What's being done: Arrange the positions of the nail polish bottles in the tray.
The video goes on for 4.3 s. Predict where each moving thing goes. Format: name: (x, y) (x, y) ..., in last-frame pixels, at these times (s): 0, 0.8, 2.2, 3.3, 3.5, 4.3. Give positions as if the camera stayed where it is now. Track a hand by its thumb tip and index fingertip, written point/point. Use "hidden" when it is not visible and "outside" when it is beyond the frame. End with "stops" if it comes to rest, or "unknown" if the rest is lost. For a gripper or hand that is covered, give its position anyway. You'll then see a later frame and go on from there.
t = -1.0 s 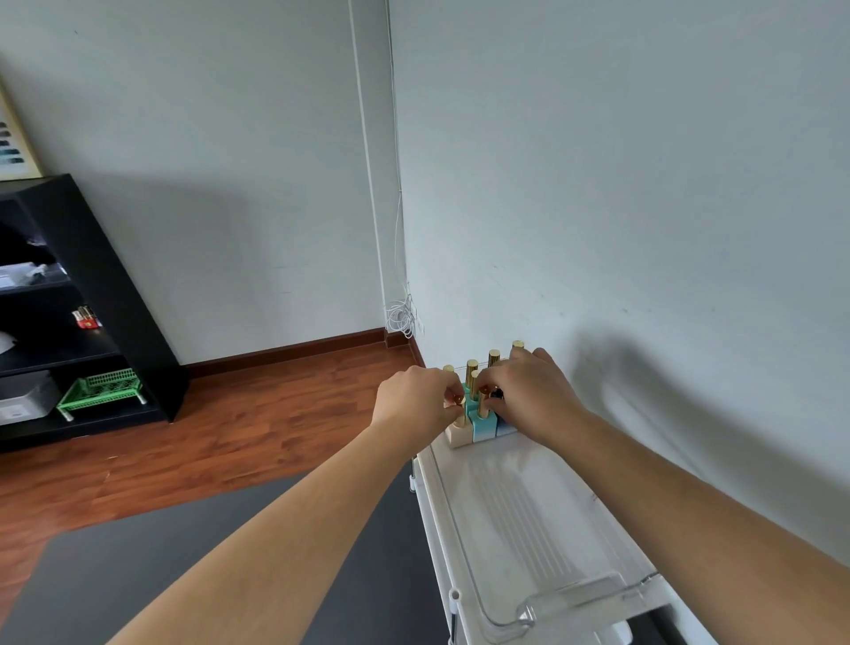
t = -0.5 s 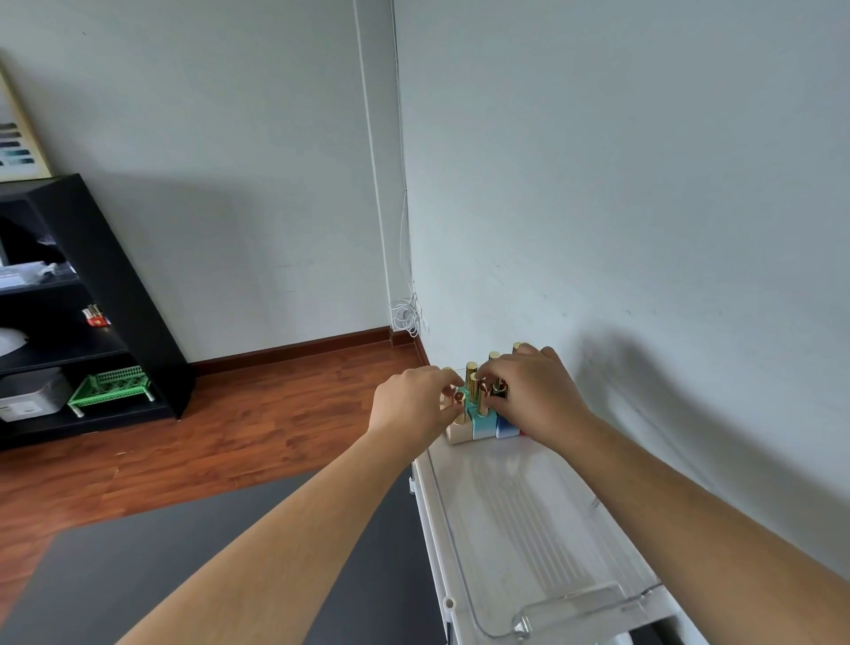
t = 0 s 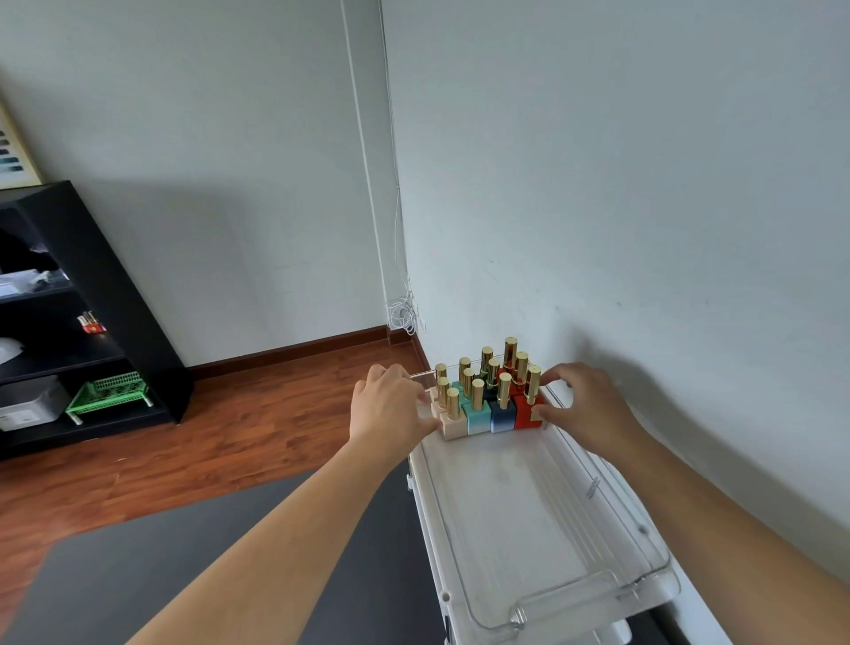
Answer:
left hand: (444, 413)/(427, 396) (447, 420)/(431, 399) (465, 414)/(432, 397) (476, 413)/(428, 396) stops
right hand: (533, 408)/(537, 385) (515, 411)/(530, 377) (506, 404)/(529, 378) (509, 402)/(531, 378) (518, 401)/(531, 380) (509, 404)/(529, 378)

